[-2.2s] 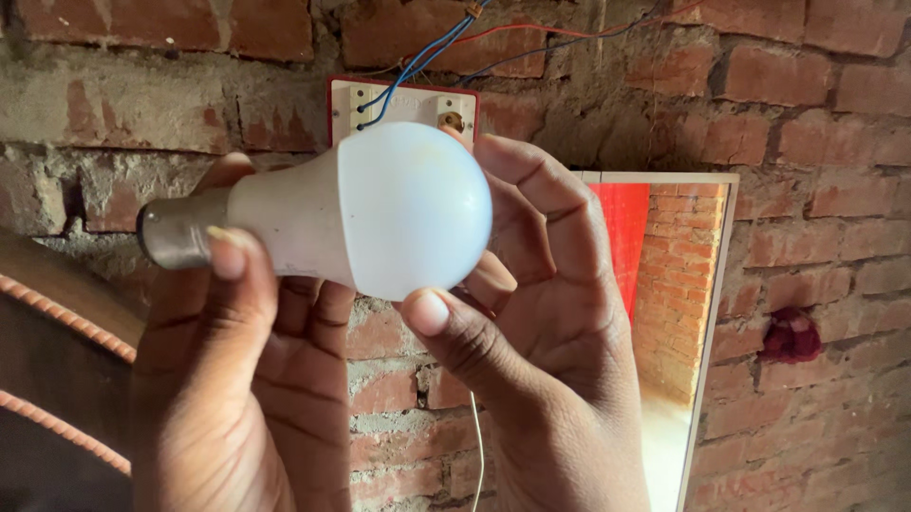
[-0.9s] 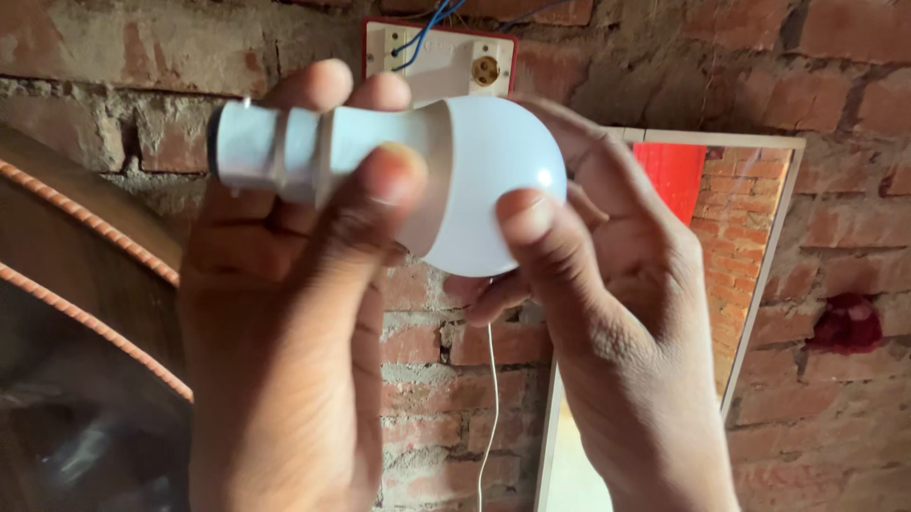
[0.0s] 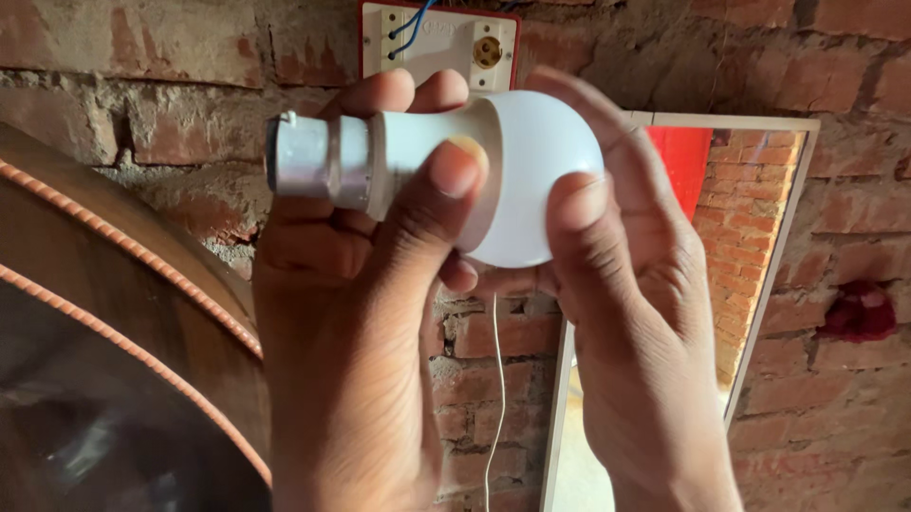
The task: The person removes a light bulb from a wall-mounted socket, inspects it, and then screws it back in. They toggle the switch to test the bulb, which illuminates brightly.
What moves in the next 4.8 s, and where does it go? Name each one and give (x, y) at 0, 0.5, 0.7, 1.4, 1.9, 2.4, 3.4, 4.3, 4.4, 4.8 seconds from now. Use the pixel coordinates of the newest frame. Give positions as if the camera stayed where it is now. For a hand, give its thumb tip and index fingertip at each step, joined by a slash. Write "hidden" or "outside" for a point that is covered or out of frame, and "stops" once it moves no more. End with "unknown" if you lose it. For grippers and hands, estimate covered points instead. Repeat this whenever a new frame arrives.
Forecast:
white LED light bulb: (453, 174) (461, 177) (479, 169) (385, 142) (389, 151) (414, 152) (420, 92) (413, 85) (405, 88) (384, 140)
left hand: (469, 138)/(397, 83) (489, 139)/(417, 92) (503, 165)/(422, 104) (339, 172)/(311, 99) (348, 177)/(321, 107) (378, 178)/(363, 105) (390, 132)/(350, 39) (390, 121)/(348, 33) (378, 118)/(347, 42) (293, 139)/(318, 85)
right hand: (535, 173)/(547, 89) (510, 193)/(558, 78) (521, 192)/(561, 87) (422, 165)/(489, 59) (422, 185)/(498, 72) (419, 174)/(496, 47) (498, 82)/(523, 4) (468, 109)/outside (440, 126)/outside (422, 155)/(483, 69)

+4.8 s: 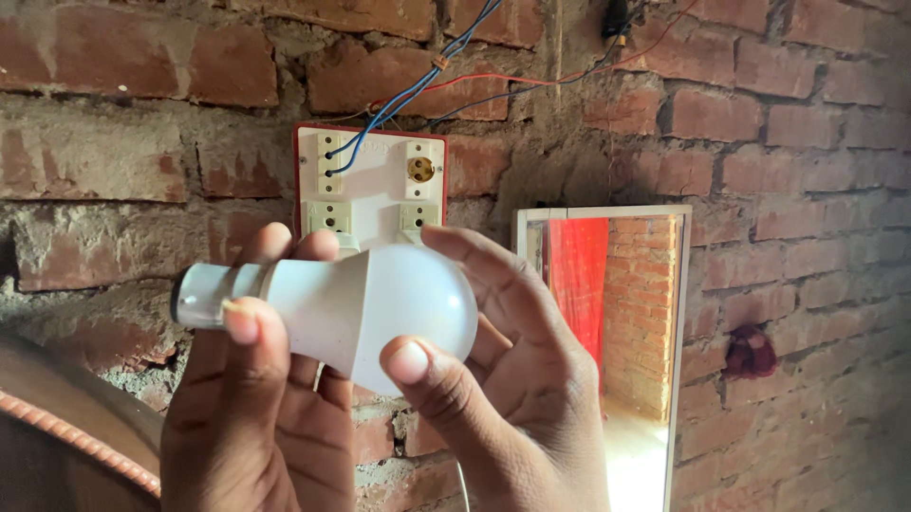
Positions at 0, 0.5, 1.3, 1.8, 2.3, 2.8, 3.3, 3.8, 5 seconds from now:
white LED light bulb: (346, 313) (398, 324) (411, 319) (431, 331) (461, 325) (439, 332) (425, 337) (427, 322) (386, 327)
left hand: (250, 323)/(269, 249) (397, 349)/(340, 258) (434, 357)/(401, 256) (480, 408)/(459, 345) (443, 406)/(455, 354) (458, 413)/(437, 364) (398, 405)/(363, 313) (368, 365)/(343, 303) (286, 370)/(285, 308)
right hand: (396, 352)/(435, 235) (487, 312)/(425, 274) (465, 343)/(441, 281) (475, 360)/(445, 302) (515, 347)/(484, 286) (490, 344)/(453, 285) (492, 338)/(475, 279) (453, 372)/(516, 259) (439, 369)/(480, 252)

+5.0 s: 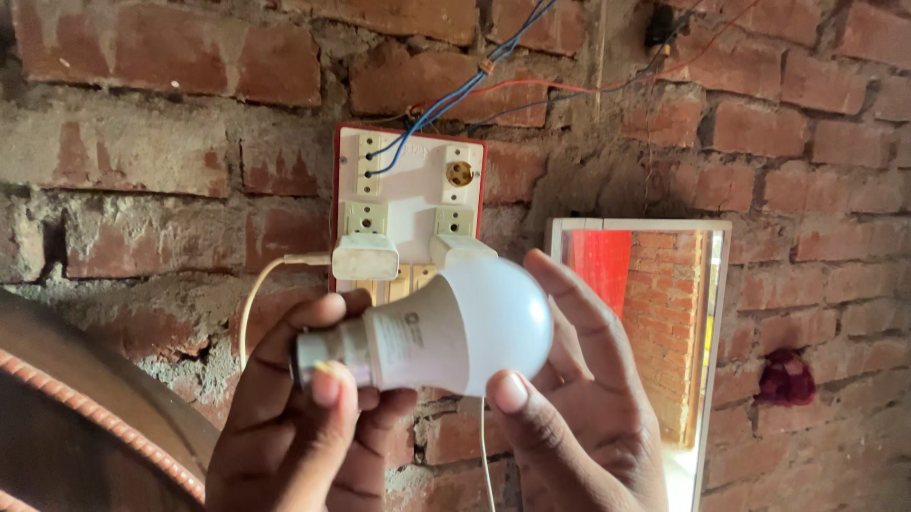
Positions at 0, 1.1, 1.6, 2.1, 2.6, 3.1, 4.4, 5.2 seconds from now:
white LED light bulb: (438, 336) (451, 201) (453, 135) (411, 145) (392, 157) (421, 129) (471, 114) (441, 165)
left hand: (336, 374)/(333, 309) (353, 229)/(359, 163) (345, 143)/(379, 101) (331, 165)/(341, 95) (297, 187)/(321, 78) (380, 153)/(418, 127) (476, 186)/(442, 28) (459, 234)/(390, 65)
right hand: (500, 384)/(538, 262) (528, 231)/(533, 144) (537, 136)/(529, 73) (504, 151)/(472, 82) (510, 155)/(448, 96) (491, 165)/(494, 37) (527, 95)/(469, 81) (492, 167)/(455, 133)

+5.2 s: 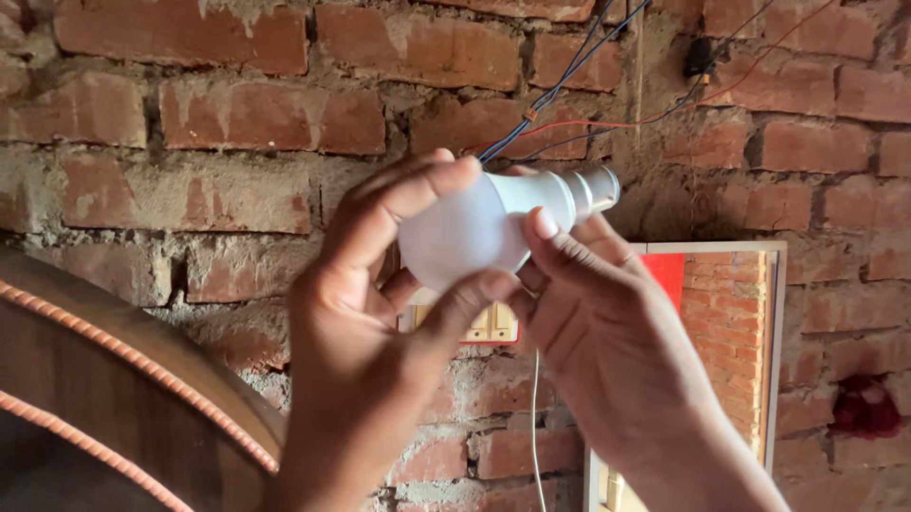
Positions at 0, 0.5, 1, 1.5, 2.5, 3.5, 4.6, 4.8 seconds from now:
white LED light bulb: (501, 220) (584, 303) (580, 299) (550, 298) (542, 287) (551, 283) (576, 276) (578, 270)
left hand: (516, 272)/(468, 160) (478, 346)/(482, 306) (451, 429)/(454, 359) (461, 387)/(466, 311) (430, 413)/(414, 329) (470, 388)/(471, 320) (467, 385)/(466, 317) (481, 383)/(485, 313)
right hand: (539, 222)/(508, 189) (621, 244)/(598, 245) (555, 262)/(557, 254) (512, 286)/(536, 272) (511, 291)/(540, 273) (520, 282)/(548, 266) (541, 268)/(570, 255) (542, 263)/(572, 252)

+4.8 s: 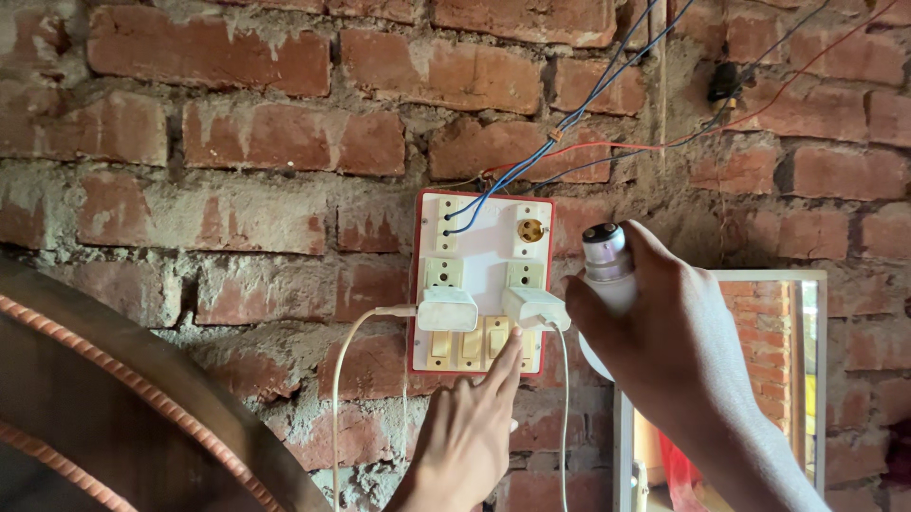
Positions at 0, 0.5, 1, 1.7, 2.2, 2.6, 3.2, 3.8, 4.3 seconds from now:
white LED light bulb: (612, 296) (604, 300) (615, 302) (588, 302) (600, 307) (590, 305) (600, 306) (593, 315) (571, 322)
left hand: (498, 418)/(503, 341) (482, 420)/(510, 358) (493, 412)/(517, 345) (423, 425)/(423, 338) (393, 424)/(428, 351) (415, 423)/(424, 346) (406, 423)/(429, 342) (449, 437)/(463, 351) (512, 351)/(509, 303)
right hand: (572, 287)/(605, 276) (565, 295)/(597, 290) (575, 296)/(607, 287) (551, 295)/(582, 287) (562, 298)/(591, 295) (552, 299)/(581, 293) (556, 296)/(589, 289) (549, 307)/(585, 298) (523, 307)/(547, 300)

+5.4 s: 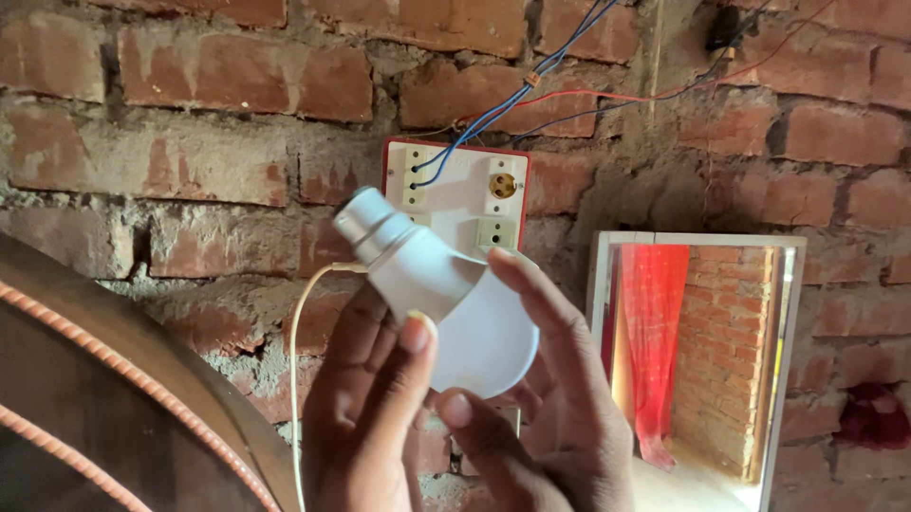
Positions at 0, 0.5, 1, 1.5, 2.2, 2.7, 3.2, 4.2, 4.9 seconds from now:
white LED light bulb: (446, 299) (476, 280) (500, 271) (513, 283) (478, 242) (506, 294) (525, 284) (554, 292) (571, 270)
left hand: (423, 334)/(416, 260) (466, 298)/(442, 227) (495, 282)/(460, 225) (513, 299)/(482, 245) (451, 256)/(424, 199) (483, 308)/(435, 240) (460, 290)/(432, 232) (579, 318)/(500, 224) (553, 358)/(503, 212)
right hand: (446, 398)/(513, 262) (476, 358)/(548, 223) (531, 311)/(565, 233) (548, 317)/(576, 250) (495, 282)/(547, 204) (536, 340)/(592, 236) (565, 338)/(598, 231) (650, 327)/(589, 269) (502, 330)/(613, 190)

